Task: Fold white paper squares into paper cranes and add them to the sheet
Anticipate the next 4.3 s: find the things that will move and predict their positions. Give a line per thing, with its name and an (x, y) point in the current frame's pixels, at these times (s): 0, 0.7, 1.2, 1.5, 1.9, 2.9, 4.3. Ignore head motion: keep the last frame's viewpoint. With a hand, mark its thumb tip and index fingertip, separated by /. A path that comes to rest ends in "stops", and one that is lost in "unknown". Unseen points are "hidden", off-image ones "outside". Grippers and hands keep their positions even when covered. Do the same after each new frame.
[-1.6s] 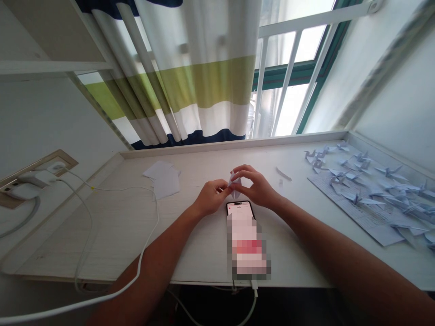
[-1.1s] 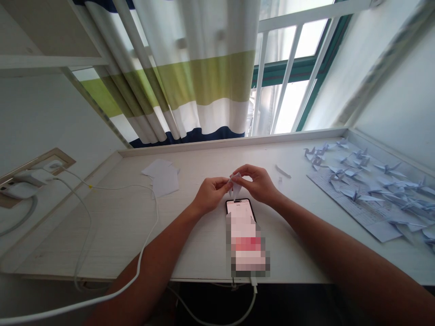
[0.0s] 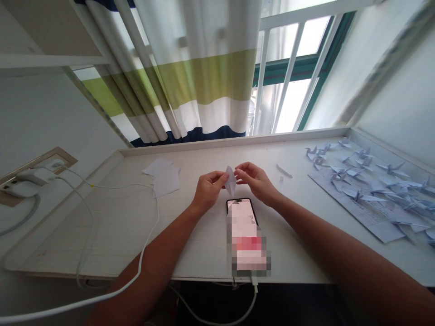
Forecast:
right hand: (235, 171)/(235, 171) (226, 184)/(225, 176) (235, 173)/(231, 170) (232, 176)/(230, 175) (233, 176)/(231, 178) (233, 178)/(233, 180) (234, 176)/(235, 184)

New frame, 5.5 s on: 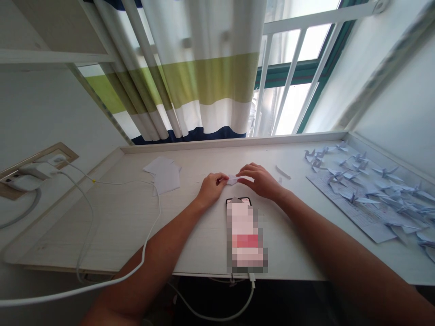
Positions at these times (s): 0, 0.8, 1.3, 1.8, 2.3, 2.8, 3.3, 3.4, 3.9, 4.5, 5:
left hand: (227, 180)/(230, 180) (231, 184)/(231, 186) (231, 184)/(232, 182) (231, 185)/(233, 181) (231, 185)/(232, 188) stops
right hand: (237, 179)/(236, 178) (234, 185)/(232, 187) (235, 183)/(234, 186) (235, 184)/(233, 184) (234, 185)/(232, 188) (234, 185)/(232, 189) (235, 183)/(233, 186) (235, 183)/(233, 185) (236, 182)/(236, 181) (234, 182)/(234, 180) (239, 183)/(232, 185)

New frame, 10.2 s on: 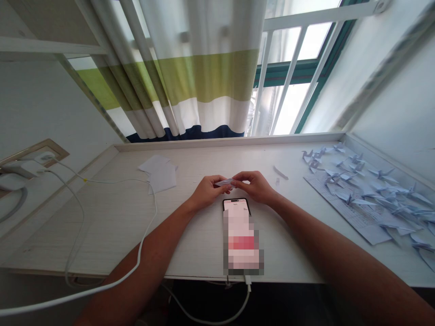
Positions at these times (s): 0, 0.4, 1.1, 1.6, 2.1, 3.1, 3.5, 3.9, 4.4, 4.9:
right hand: (231, 182)/(230, 183) (229, 185)/(228, 184) (232, 179)/(229, 181) (232, 190)/(230, 192) (231, 184)/(230, 186) (232, 186)/(229, 188) (232, 185)/(230, 185) (232, 185)/(231, 184) (234, 184)/(228, 185) (237, 189)/(230, 188)

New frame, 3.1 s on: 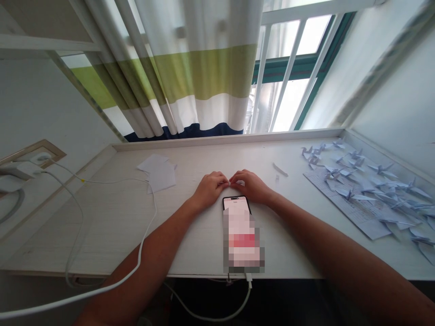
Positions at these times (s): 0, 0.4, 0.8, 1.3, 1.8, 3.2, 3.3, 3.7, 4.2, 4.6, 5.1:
partly folded white paper crane: (230, 184) (228, 182) (227, 182) (226, 181) (230, 183) (229, 184) (229, 184) (231, 185) (236, 182) (229, 173) (229, 173)
left hand: (228, 183)/(230, 186) (228, 182)/(229, 183) (228, 183)/(228, 179) (226, 182)/(225, 180) (229, 188)/(232, 188) (227, 184)/(229, 183) (227, 184)/(229, 181) (228, 185)/(232, 187) (230, 185)/(230, 186) (226, 172)/(227, 176) (230, 175)/(229, 175)
right hand: (231, 183)/(229, 186) (232, 183)/(230, 183) (232, 183)/(230, 182) (233, 182)/(227, 183) (236, 187)/(230, 186) (233, 183)/(232, 183) (233, 183)/(230, 180) (234, 185)/(231, 184) (243, 178)/(234, 176) (230, 175)/(230, 179) (232, 174)/(230, 177)

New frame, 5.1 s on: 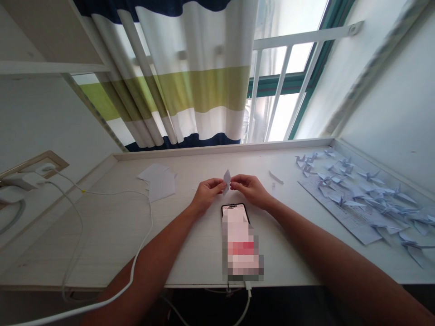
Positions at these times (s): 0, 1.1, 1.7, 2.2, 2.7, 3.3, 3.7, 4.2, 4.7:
left hand: (228, 183)/(227, 183) (230, 184)/(230, 182) (229, 182)/(227, 179) (229, 182)/(228, 180) (228, 181)/(225, 179) (229, 182)/(225, 180) (228, 181)/(224, 178) (228, 181)/(227, 177) (227, 180)/(222, 171)
right hand: (230, 183)/(228, 185) (228, 180)/(228, 181) (227, 179)/(228, 176) (229, 179)/(227, 179) (226, 180)/(227, 179) (225, 179)/(226, 180) (226, 179)/(229, 179) (226, 180)/(230, 179) (227, 180)/(231, 175)

